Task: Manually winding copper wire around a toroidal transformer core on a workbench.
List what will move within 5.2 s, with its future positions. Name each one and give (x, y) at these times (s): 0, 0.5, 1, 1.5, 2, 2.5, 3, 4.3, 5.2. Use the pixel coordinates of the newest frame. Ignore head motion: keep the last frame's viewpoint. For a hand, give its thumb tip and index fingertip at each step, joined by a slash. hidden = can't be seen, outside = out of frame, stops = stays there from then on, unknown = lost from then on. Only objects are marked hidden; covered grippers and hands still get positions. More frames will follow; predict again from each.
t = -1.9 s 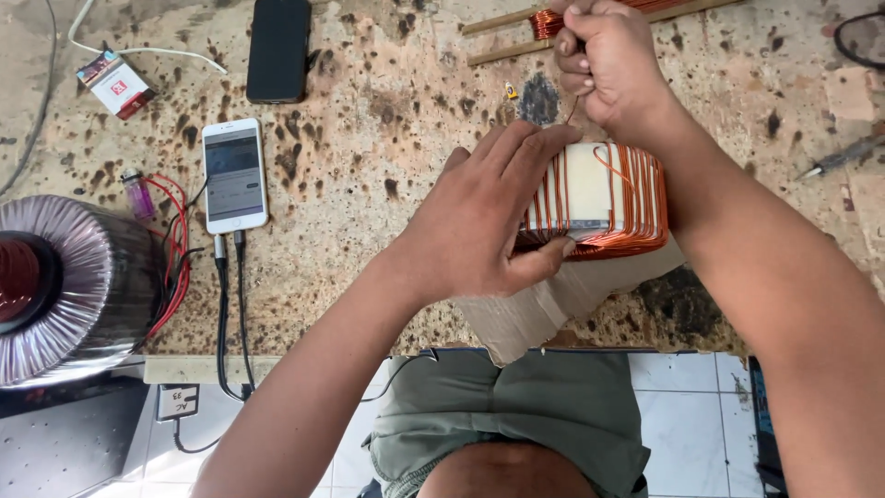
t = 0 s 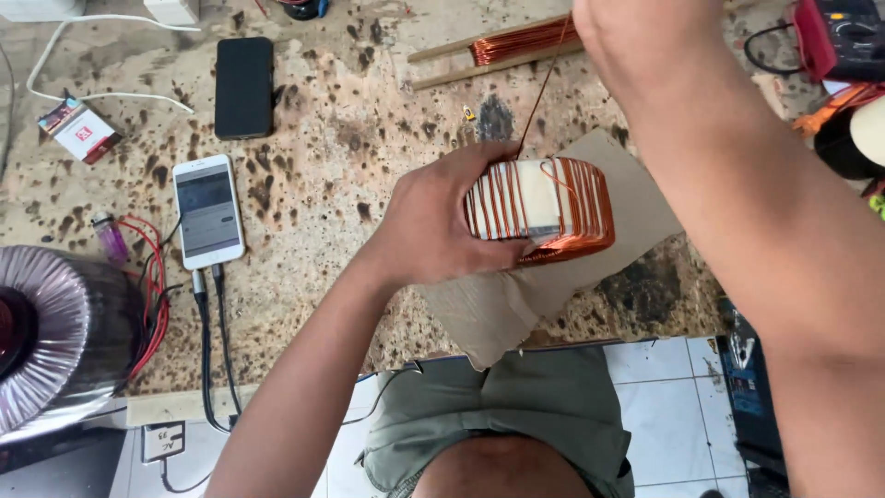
toroidal core wound with copper wire: (534, 210) (525, 238) (526, 259) (529, 245) (531, 251) (531, 237) (531, 243) (514, 229) (530, 240)
left hand: (519, 247)/(516, 146) (522, 261)/(515, 172) (534, 264)/(535, 216) (524, 262)/(529, 172) (534, 264)/(528, 189) (530, 254)/(517, 161) (534, 260)/(521, 172) (476, 272)/(404, 215) (542, 246)/(527, 159)

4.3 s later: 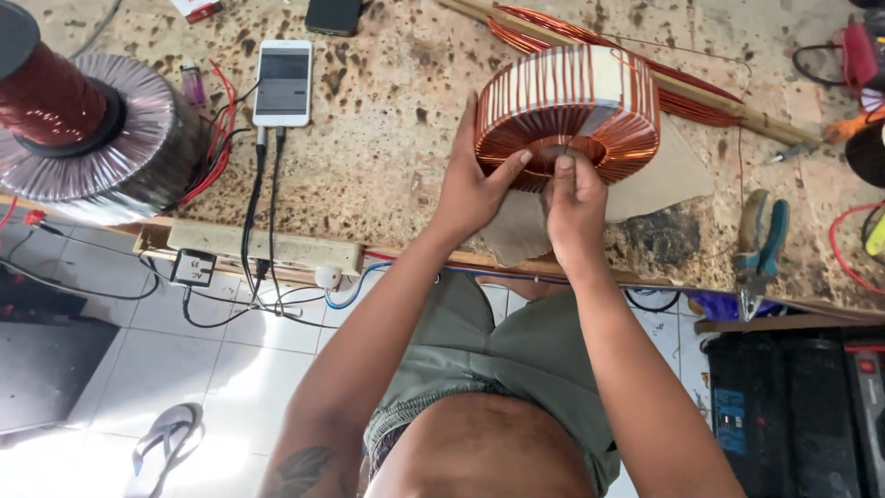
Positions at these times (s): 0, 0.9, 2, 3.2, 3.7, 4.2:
toroidal core wound with copper wire: (567, 118) (583, 116) (599, 121) (600, 119) (583, 114) (580, 106)
wooden shuttle loaded with copper wire: (650, 79) (650, 79) (647, 71) hidden outside (613, 356)
left hand: (524, 151)/(469, 93) (593, 122)/(599, 32) (572, 149)/(593, 50) (608, 137)/(615, 27) (584, 112)/(584, 25) (594, 107)/(580, 13)
right hand: (564, 158)/(540, 153) (561, 160)/(537, 170) (673, 97)/(731, 14) unknown

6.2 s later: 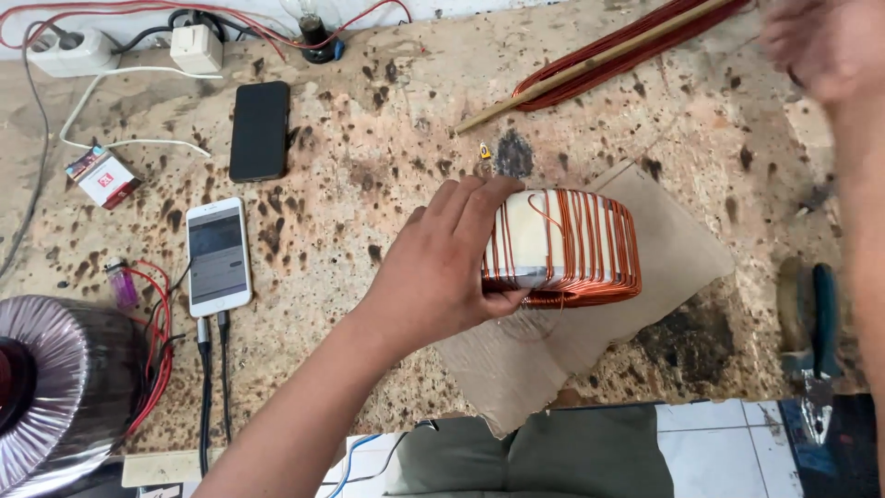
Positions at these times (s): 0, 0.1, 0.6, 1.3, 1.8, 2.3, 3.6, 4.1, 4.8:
toroidal core wound with copper wire: (556, 249) (558, 247) (565, 246) (560, 249) (556, 246) (541, 245) (550, 242) (554, 245) (528, 262)
left hand: (526, 297)/(514, 188) (527, 296)/(515, 188) (523, 294)/(518, 187) (544, 305)/(521, 189) (543, 297)/(523, 185) (521, 283)/(514, 185) (530, 281)/(527, 201) (533, 302)/(529, 197) (535, 304)/(523, 200)
right hand: outside/(772, 5) outside (642, 191)/(590, 201) (652, 50)/(578, 70) (540, 28)/(533, 26) (539, 15)/(525, 8) outside unknown

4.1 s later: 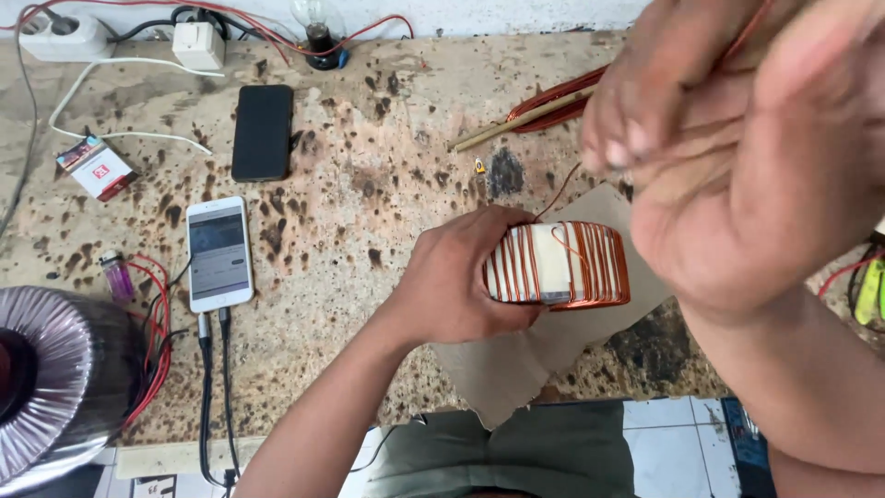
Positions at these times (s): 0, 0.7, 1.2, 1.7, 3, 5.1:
toroidal core wound with copper wire: (553, 266) (532, 280) (545, 268) (555, 260) (560, 266) (542, 281)
wooden shuttle loaded with copper wire: (581, 97) (581, 97) (581, 97) (581, 97) (581, 97) (874, 270)
left hand: (533, 313)/(533, 222) (536, 316)/(530, 226) (548, 312)/(543, 255) (547, 307)/(540, 231) (540, 304)/(531, 227) (535, 312)/(519, 215)
right hand: (784, 43)/(622, 94) (584, 260)/(565, 239) (615, 442)/(596, 429) (541, 386)/(527, 370) unknown

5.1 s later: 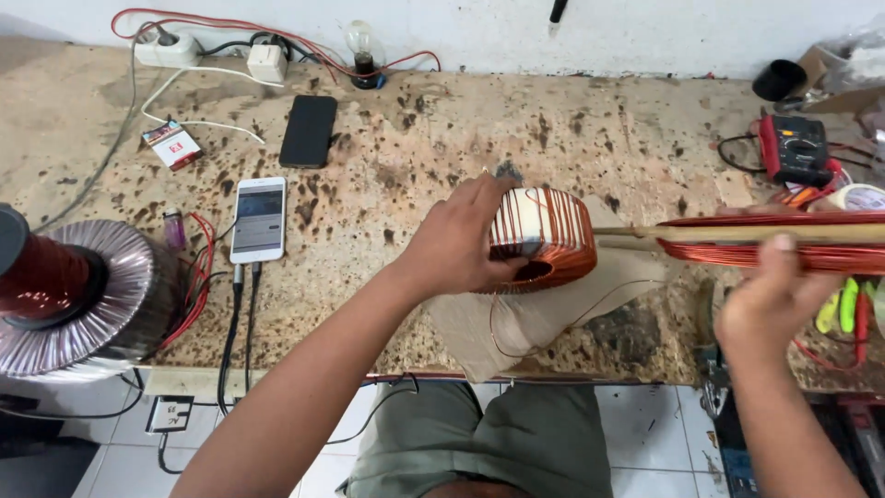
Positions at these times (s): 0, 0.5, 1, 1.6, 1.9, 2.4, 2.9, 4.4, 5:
toroidal core wound with copper wire: (532, 239) (523, 232) (519, 224) (533, 247) (533, 247) (540, 242) (536, 237) (532, 234) (531, 232)
wooden shuttle loaded with copper wire: (802, 238) outside (617, 479) (517, 233) (520, 233) (544, 193) (580, 123) stops
left hand: (526, 265)/(517, 184) (533, 230)/(515, 157) (529, 210)/(502, 145) (523, 262)/(517, 177) (512, 270)/(514, 185) (513, 275)/(525, 193) (509, 270)/(517, 193) (506, 278)/(508, 187) (525, 260)/(508, 183)
right hand: (785, 241)/(822, 232) outside/(809, 489) outside (630, 202)/(623, 204) (526, 174)/(521, 189) (537, 170)/(538, 168) (659, 370)/(605, 355) (541, 179)/(531, 195) (596, 230)/(564, 216)

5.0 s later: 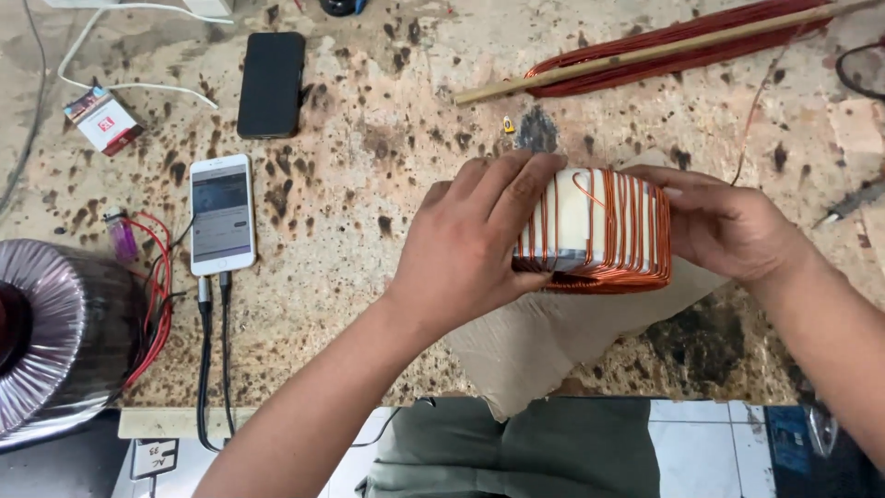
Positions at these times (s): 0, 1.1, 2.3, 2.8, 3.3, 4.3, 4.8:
toroidal core wound with copper wire: (588, 230) (580, 234) (559, 185) (570, 211) (591, 207) (583, 218) (583, 236)
left hand: (576, 266)/(554, 158) (562, 274)/(560, 168) (545, 198)/(550, 151) (564, 257)/(556, 166) (566, 267)/(576, 143) (573, 274)/(576, 159) (564, 291)/(568, 194)
right hand: (668, 199)/(619, 175) (542, 79)/(528, 80) unknown

